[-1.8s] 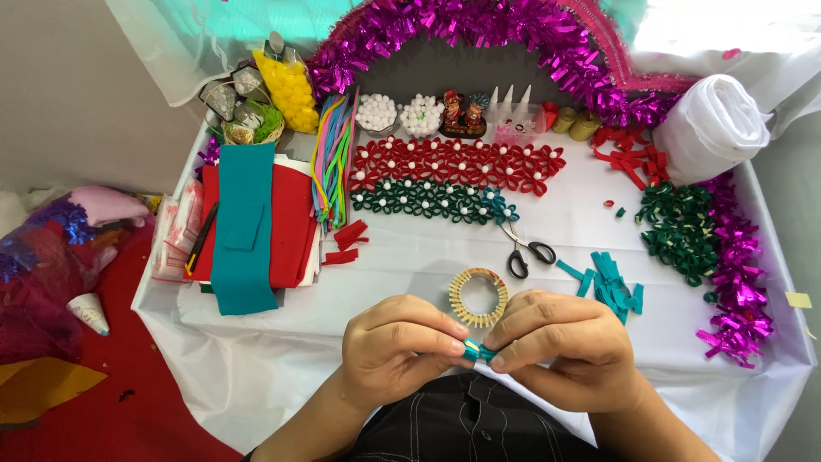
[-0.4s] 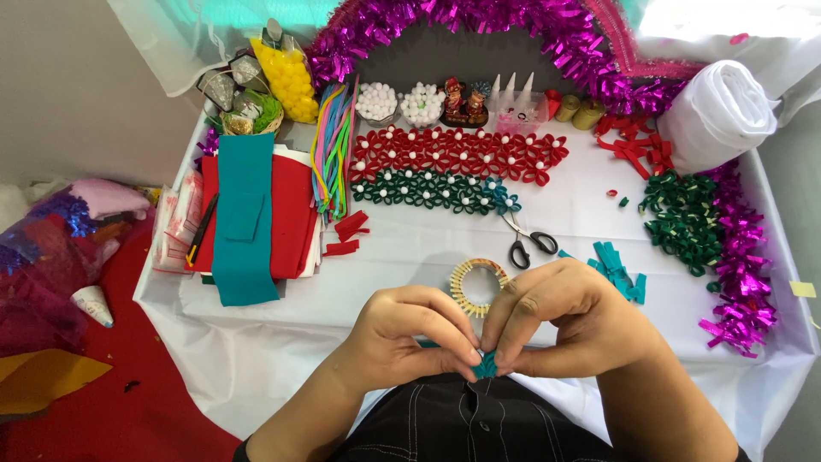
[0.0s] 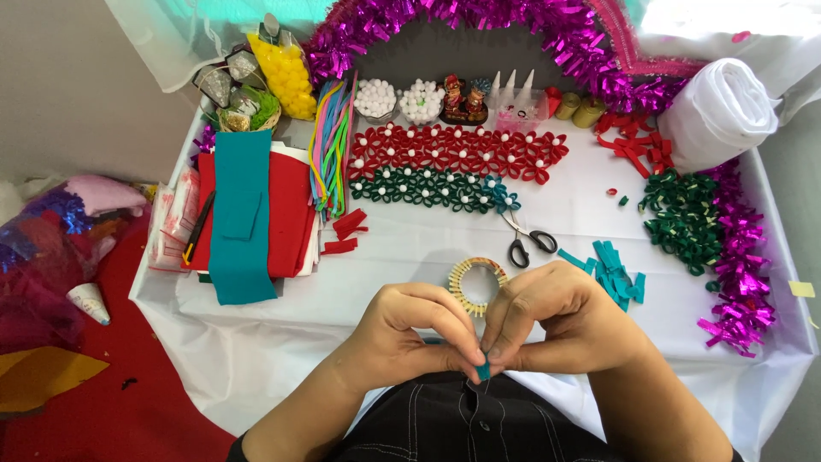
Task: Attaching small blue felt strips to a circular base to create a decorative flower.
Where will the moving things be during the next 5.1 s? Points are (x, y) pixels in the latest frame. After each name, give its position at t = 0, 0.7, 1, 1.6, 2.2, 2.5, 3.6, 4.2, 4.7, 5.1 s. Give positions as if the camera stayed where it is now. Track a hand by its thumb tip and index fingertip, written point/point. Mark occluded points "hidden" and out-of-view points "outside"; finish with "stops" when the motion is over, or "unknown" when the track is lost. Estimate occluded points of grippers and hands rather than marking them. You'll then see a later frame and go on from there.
teal felt loop flower: (484, 370) (478, 347) (480, 348) (485, 355) (485, 351) (484, 344) (476, 316) (468, 284) (456, 272) (450, 269)
left hand: (481, 371)/(478, 357) (468, 355)/(466, 340) (463, 353)/(460, 351) (466, 361)/(466, 355) (471, 359)/(465, 349) (476, 355)/(464, 343) (475, 325)/(467, 300) (475, 303)/(475, 259) (465, 296)/(460, 256) (460, 293)/(454, 255)
right hand: (491, 368)/(497, 364) (489, 352)/(491, 346) (499, 361)/(503, 355) (500, 363)/(503, 366) (500, 357)/(508, 359) (495, 347)/(506, 347) (485, 326)/(505, 314) (480, 283)/(484, 268) (501, 247)/(500, 229) (472, 258)/(466, 249)

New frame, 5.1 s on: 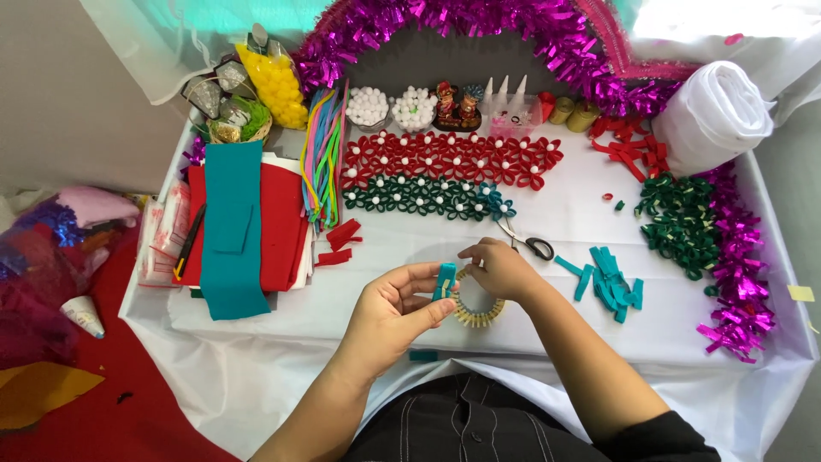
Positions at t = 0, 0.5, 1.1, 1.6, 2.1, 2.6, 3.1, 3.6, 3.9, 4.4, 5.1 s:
teal felt loop flower: (445, 282) (441, 283) (449, 281) (448, 280) (447, 280) (452, 279) (461, 284) (459, 293) (461, 291) (462, 302) (464, 319)
left hand: (455, 307)/(449, 268) (450, 307)/(443, 267) (461, 303)/(452, 265) (460, 304)/(450, 264) (459, 304)/(451, 267) (463, 305)/(453, 272) (471, 317)/(458, 273) (467, 320)/(451, 260) (458, 313)/(434, 289) (454, 318)/(439, 285) (459, 329)/(435, 311)
right hand: (468, 267)/(462, 258) (469, 268)/(467, 265) (463, 291)/(461, 288) (459, 289)/(454, 288) (456, 283)/(453, 285) (462, 285)/(479, 268) (465, 285)/(463, 254) (476, 295)/(477, 283) (488, 304)/(484, 294) (483, 324)/(490, 307) (472, 334)/(490, 338)

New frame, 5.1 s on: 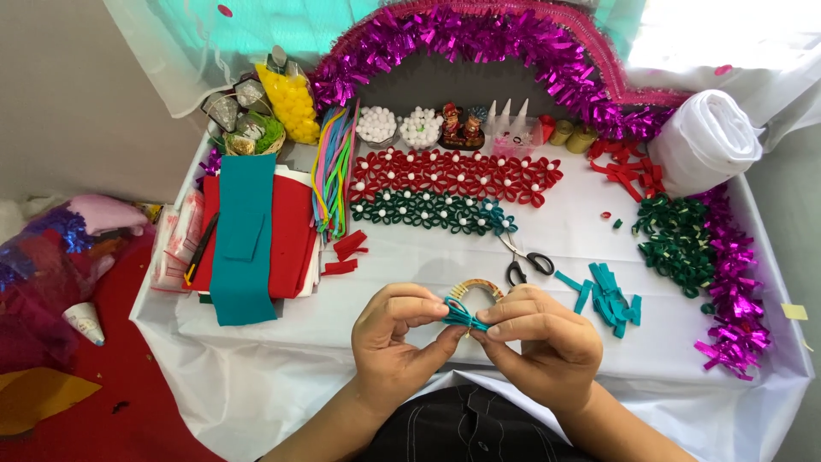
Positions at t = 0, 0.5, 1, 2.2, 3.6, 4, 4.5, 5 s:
teal felt loop flower: (468, 320) (467, 326) (463, 333) (458, 337) (458, 342) (459, 329) (467, 327) (415, 301)
left hand: (463, 330)/(441, 311) (463, 338)/(438, 330) (460, 340)/(441, 322) (460, 349)/(428, 317) (457, 347)/(420, 327) (454, 337)/(440, 325) (454, 340)/(447, 333) (410, 311)/(407, 296)
right hand: (475, 335)/(493, 338) (476, 341)/(488, 339) (472, 344)/(481, 345) (471, 349)/(471, 354) (464, 354)/(472, 332) (472, 346)/(490, 334) (473, 338)/(488, 323) (432, 305)/(426, 297)

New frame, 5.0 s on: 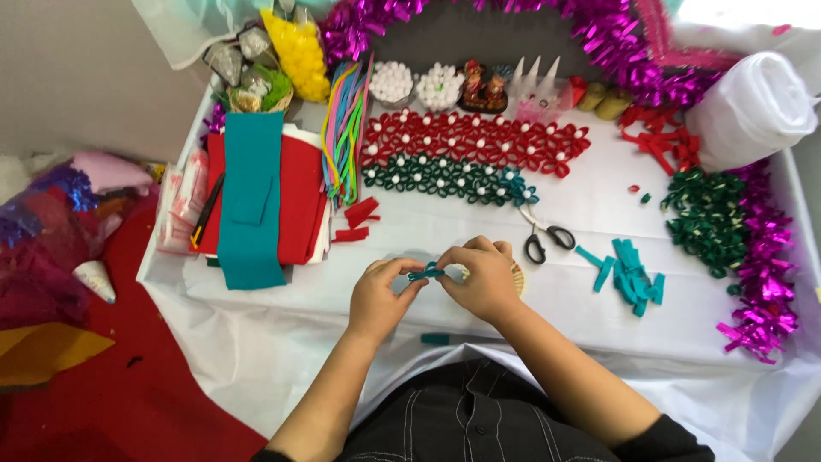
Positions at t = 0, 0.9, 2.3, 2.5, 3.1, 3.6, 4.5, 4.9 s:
teal felt loop flower: (428, 272) (433, 282) (433, 282) (433, 282) (447, 281) (483, 280) stops
tape roll with cut tape tabs: (494, 276) (492, 272) (707, 300) (696, 297) stops
left hand: (424, 282)/(421, 267) (417, 303)/(413, 276) (413, 298)/(416, 280) (413, 293)/(414, 280) (434, 290)/(438, 268) (471, 281)/(479, 269) (471, 287)/(467, 287) (470, 290)/(468, 287)
right hand: (446, 276)/(441, 268) (486, 311)/(467, 263) (732, 324)/(728, 320) (720, 302)/(734, 312) (453, 291)/(454, 263) (501, 291)/(497, 279) (493, 289)/(491, 285) (493, 287)/(488, 284)

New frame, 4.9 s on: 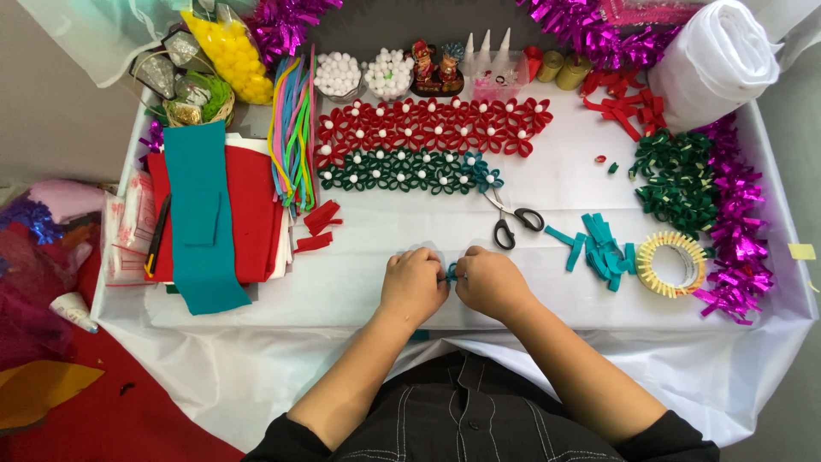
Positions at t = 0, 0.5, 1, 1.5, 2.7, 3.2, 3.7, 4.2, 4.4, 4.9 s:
left hand: (442, 285)/(440, 281) (443, 282)/(440, 280) (443, 281)/(442, 280) (442, 277)/(443, 277) (442, 280)/(442, 277) (428, 276)/(428, 266) (438, 288)/(435, 267) (441, 284)/(438, 279) (442, 286)/(438, 281) (448, 291)/(436, 272)
right hand: (464, 279)/(460, 276) (464, 281)/(459, 277) (463, 280)/(459, 274) (459, 278)/(454, 281) (463, 277)/(458, 281) (481, 263)/(474, 254) (460, 270)/(453, 265) (461, 275)/(456, 269) stops

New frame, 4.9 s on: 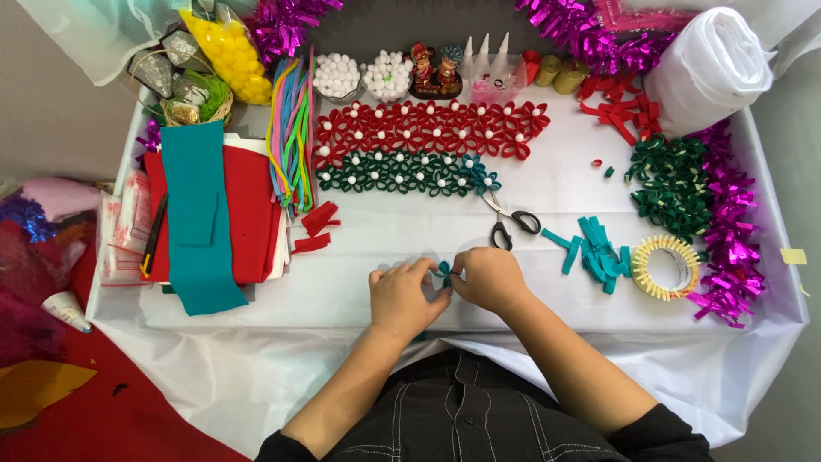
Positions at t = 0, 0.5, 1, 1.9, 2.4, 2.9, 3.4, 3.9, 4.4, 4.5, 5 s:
left hand: (446, 293)/(435, 275) (436, 286)/(436, 278) (435, 286)/(433, 271) (441, 293)/(442, 266) (436, 284)/(442, 261) (440, 284)/(443, 266) (433, 294)/(437, 266) (435, 290)/(438, 266) (433, 289)/(438, 267) (434, 289)/(437, 267) (437, 278)/(439, 265)
right hand: (458, 276)/(457, 272) (455, 280)/(456, 276) (461, 288)/(461, 272) (460, 290)/(459, 277) (464, 286)/(463, 272) (461, 282)/(458, 266) (471, 292)/(466, 270) (463, 295)/(460, 271) (466, 288)/(465, 280) (465, 288)/(464, 279) (457, 283)/(460, 280)

